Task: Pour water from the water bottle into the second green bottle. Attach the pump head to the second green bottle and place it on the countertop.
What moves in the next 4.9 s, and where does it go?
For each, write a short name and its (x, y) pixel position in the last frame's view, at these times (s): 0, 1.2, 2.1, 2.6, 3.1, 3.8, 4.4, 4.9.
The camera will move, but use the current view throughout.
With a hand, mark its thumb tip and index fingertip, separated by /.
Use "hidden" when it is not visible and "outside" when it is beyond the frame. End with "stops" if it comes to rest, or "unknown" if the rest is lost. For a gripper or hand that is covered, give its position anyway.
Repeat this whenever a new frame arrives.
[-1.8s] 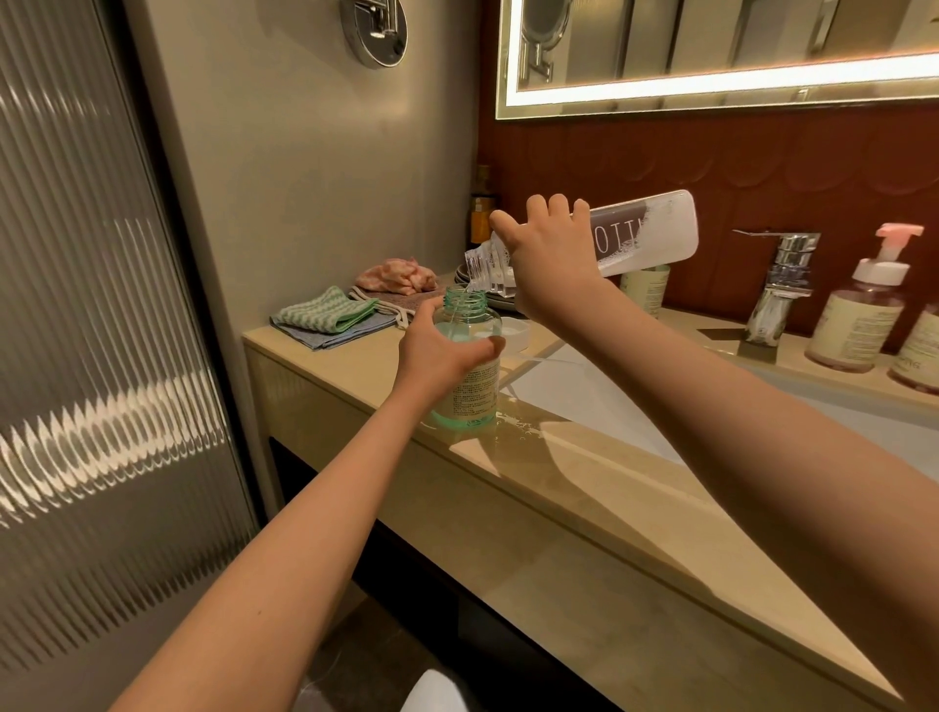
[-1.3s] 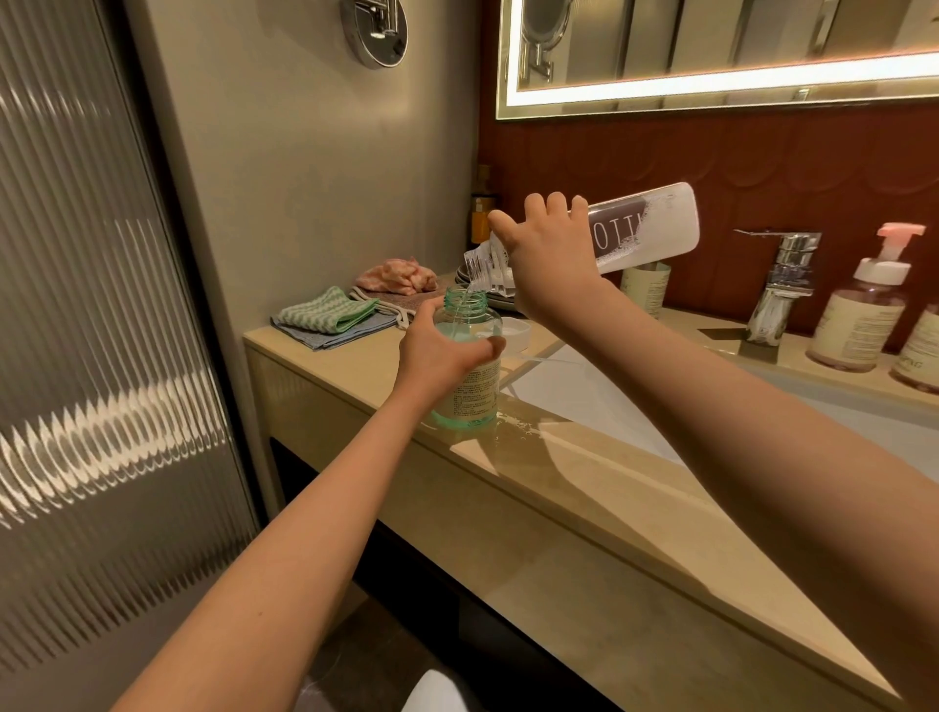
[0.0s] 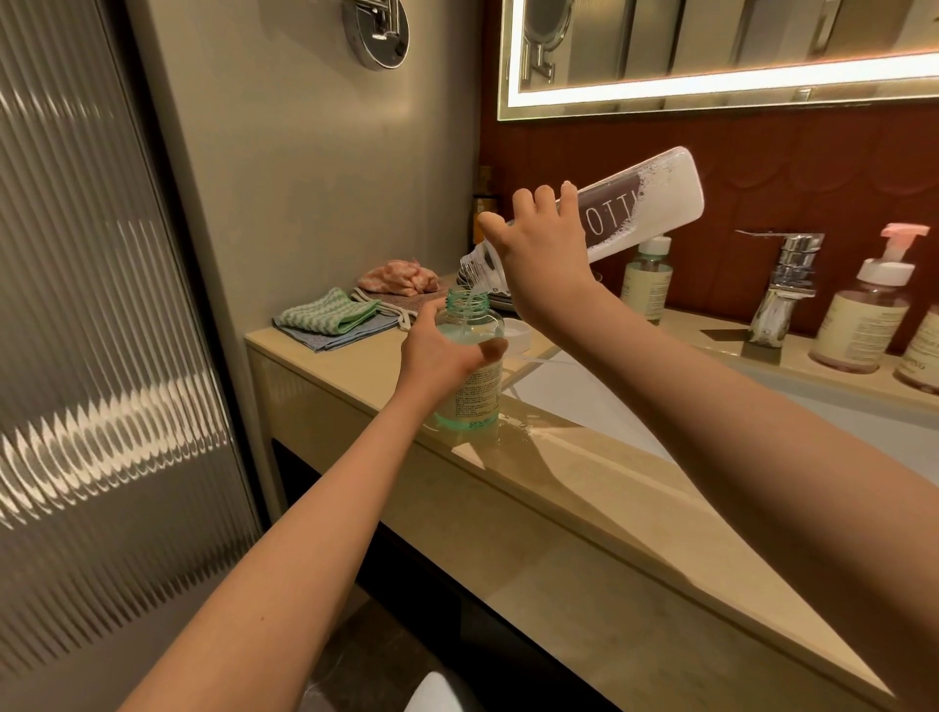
clear water bottle: (590, 223) (573, 188) (581, 208) (575, 286) (499, 278) (437, 267) stops
right hand: (511, 270)/(489, 210) (492, 260)/(472, 213) (503, 266)/(480, 213) (519, 302)/(513, 240) (470, 263)/(483, 251) (425, 294)/(441, 262) (470, 332)/(478, 326) (483, 347)/(471, 325)

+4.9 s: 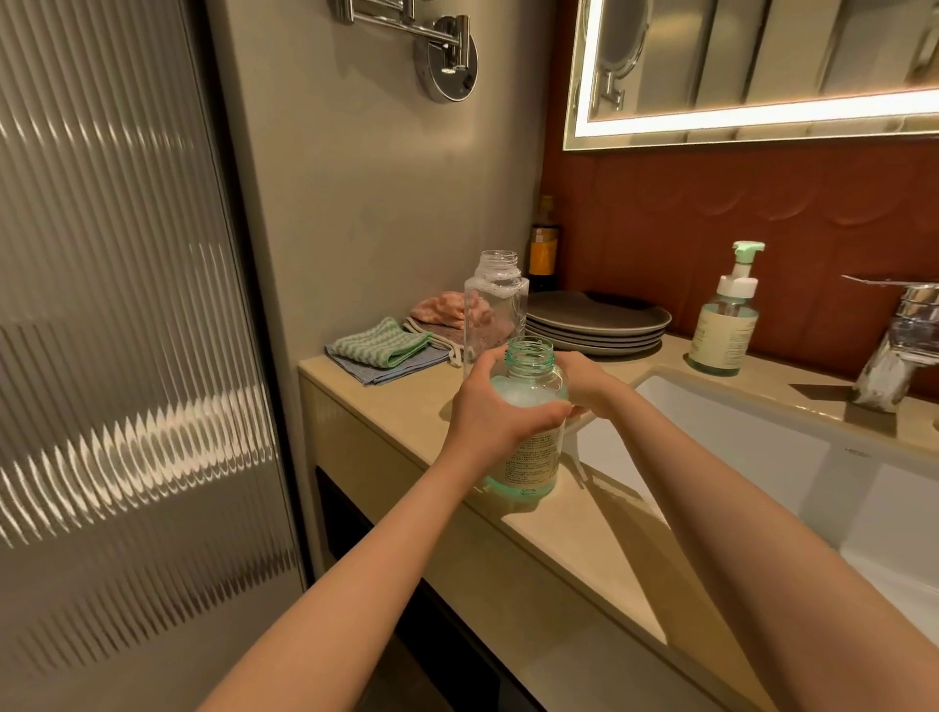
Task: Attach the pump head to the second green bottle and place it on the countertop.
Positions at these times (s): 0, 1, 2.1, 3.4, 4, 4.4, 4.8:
green pump head: hidden (580, 178) (533, 321) stops
right hand: (539, 393)/(526, 367) (559, 202)/(571, 171) (531, 387)/(518, 356) (529, 341)/(535, 331) (496, 343)/(530, 319) (519, 343)/(552, 330) (509, 355)/(531, 328)

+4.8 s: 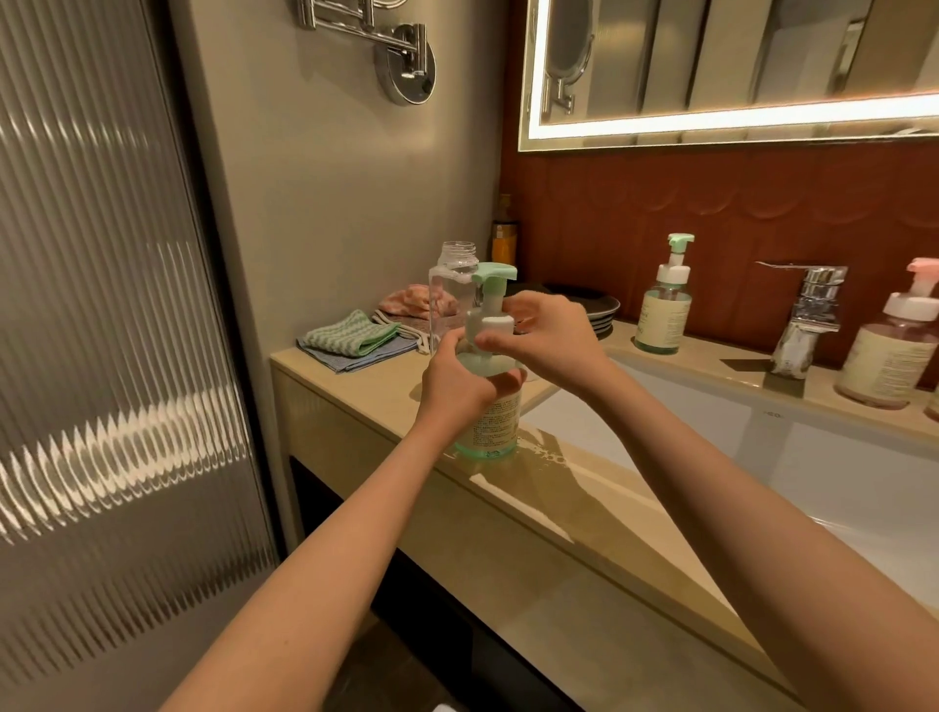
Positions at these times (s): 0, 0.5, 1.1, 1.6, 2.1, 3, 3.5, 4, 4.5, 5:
right hand: (470, 332)/(489, 309) (483, 334)/(498, 292) (473, 321)/(495, 306) (479, 321)/(489, 290) (483, 344)/(475, 312) (473, 326)/(496, 298) (481, 330)/(487, 300) (474, 339)/(500, 302) (461, 333)/(513, 316) (481, 321)/(499, 308)

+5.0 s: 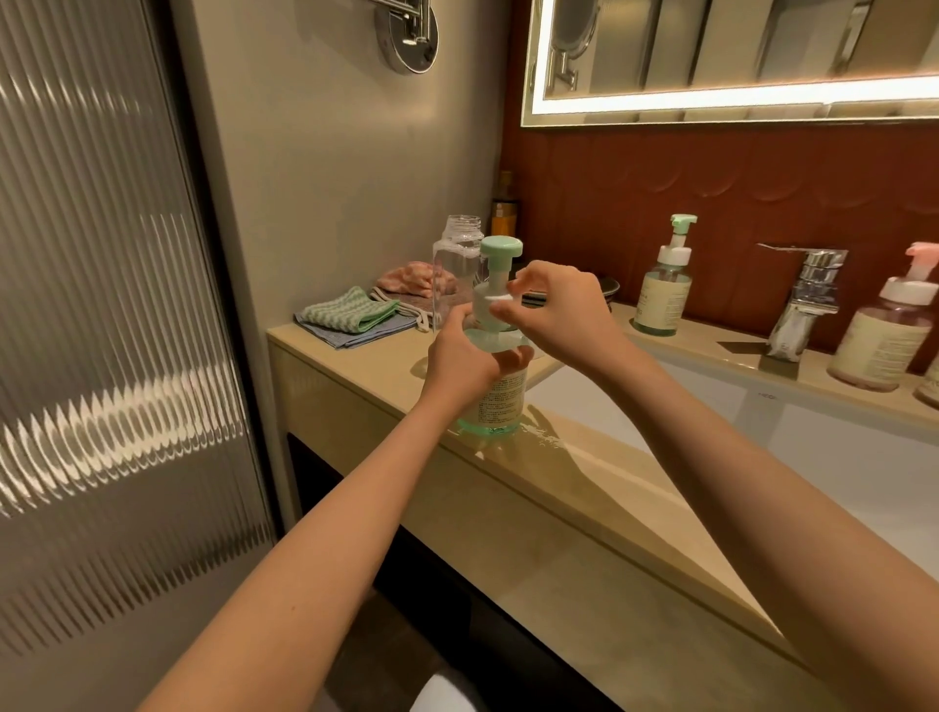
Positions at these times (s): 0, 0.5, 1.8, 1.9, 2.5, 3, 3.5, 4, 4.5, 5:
green soap bottle: (494, 377) (494, 379) (494, 378) (493, 379) (494, 380) (498, 382) (497, 381) (505, 383) (531, 383) (579, 358)
green pump head: (499, 272) (498, 272) (496, 273) (496, 273) (496, 273) (501, 275) (503, 274) (507, 276) (540, 272) (612, 257)
left hand: (528, 347)/(490, 311) (525, 348)/(487, 307) (533, 347)/(493, 307) (530, 347)/(488, 308) (531, 346)/(486, 308) (526, 348)/(488, 308) (531, 348)/(491, 306) (519, 341)/(490, 315) (567, 348)/(526, 304) (611, 323)/(564, 270)
right hand: (488, 295)/(505, 283) (491, 292)/(510, 287) (456, 300)/(514, 280) (476, 286)/(502, 261) (469, 295)/(507, 279) (462, 304)/(506, 287) (470, 296)/(491, 285) (467, 300)/(500, 302) (499, 292)/(504, 290) (558, 262)/(587, 262)

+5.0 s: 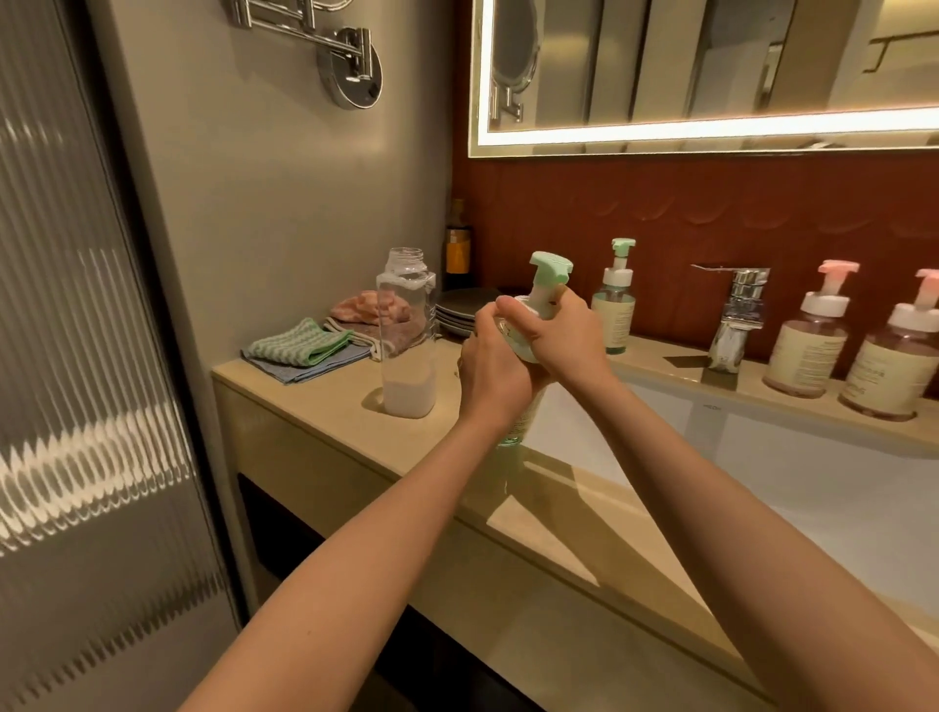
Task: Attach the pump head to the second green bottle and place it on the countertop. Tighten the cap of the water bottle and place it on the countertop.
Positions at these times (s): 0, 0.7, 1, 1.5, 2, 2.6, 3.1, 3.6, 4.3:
green soap bottle: (521, 386) (648, 338) (661, 332) (655, 327) (654, 323) (646, 312) stops
green pump head: (544, 288) (662, 257) (671, 270) (666, 270) stops
white bottle cap: hidden (477, 367) (477, 367) (477, 367) (477, 367) (477, 367) (486, 334) (499, 293) (441, 241)
left hand: (552, 349)/(505, 299) (686, 317)/(637, 272) (700, 304)/(638, 295) (647, 310)/(648, 320) (655, 308)/(641, 305) (554, 334)/(553, 308) (481, 334)/(486, 306) (472, 263)/(483, 223) (430, 303)/(382, 268)
right hand: (496, 293)/(527, 290) (625, 335)/(664, 308) (654, 325)/(685, 310) (637, 321)/(683, 310) (647, 321)/(685, 306) (552, 347)/(560, 329) (461, 367)/(480, 364) (481, 305)/(511, 260) (455, 269)/(433, 204)

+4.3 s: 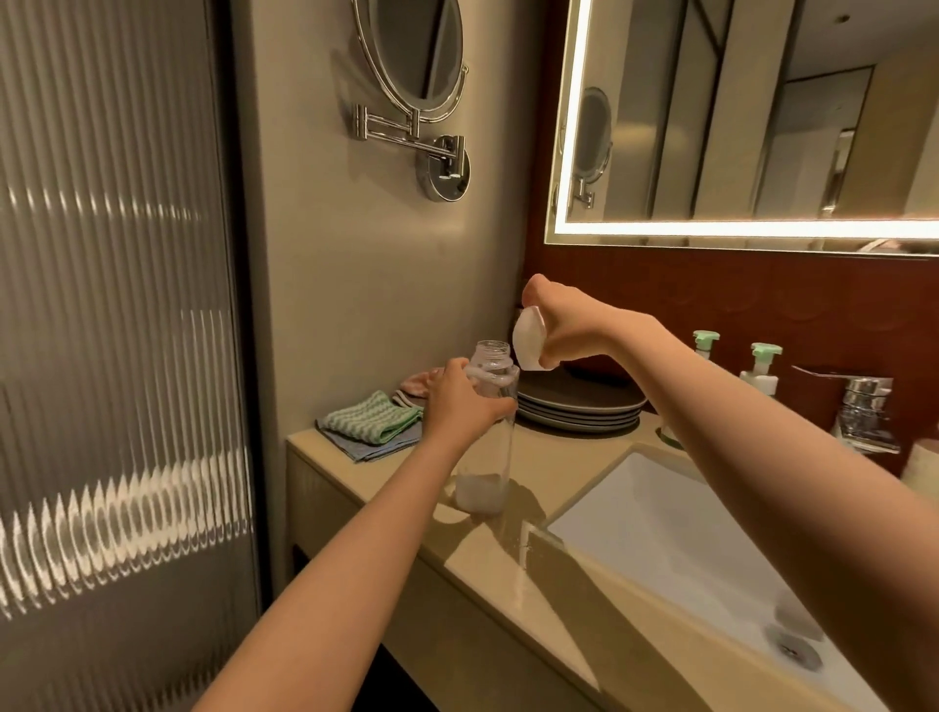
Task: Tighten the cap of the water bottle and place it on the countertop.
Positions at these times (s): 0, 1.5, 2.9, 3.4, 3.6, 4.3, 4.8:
white bottle cap: (530, 338) (485, 348) (487, 352) (490, 350) (485, 354) (488, 355) (498, 355)
left hand: (514, 398)/(465, 357) (522, 401)/(451, 364) (517, 398)/(465, 367) (522, 399)/(465, 362) (517, 398)/(463, 368) (511, 398)/(462, 372) (524, 400)/(474, 375)
right hand: (544, 367)/(524, 300) (473, 349)/(496, 340) (462, 343)/(501, 307) (451, 349)/(504, 357) (456, 345)/(479, 356) (469, 361)/(481, 356) (480, 350)/(517, 334)

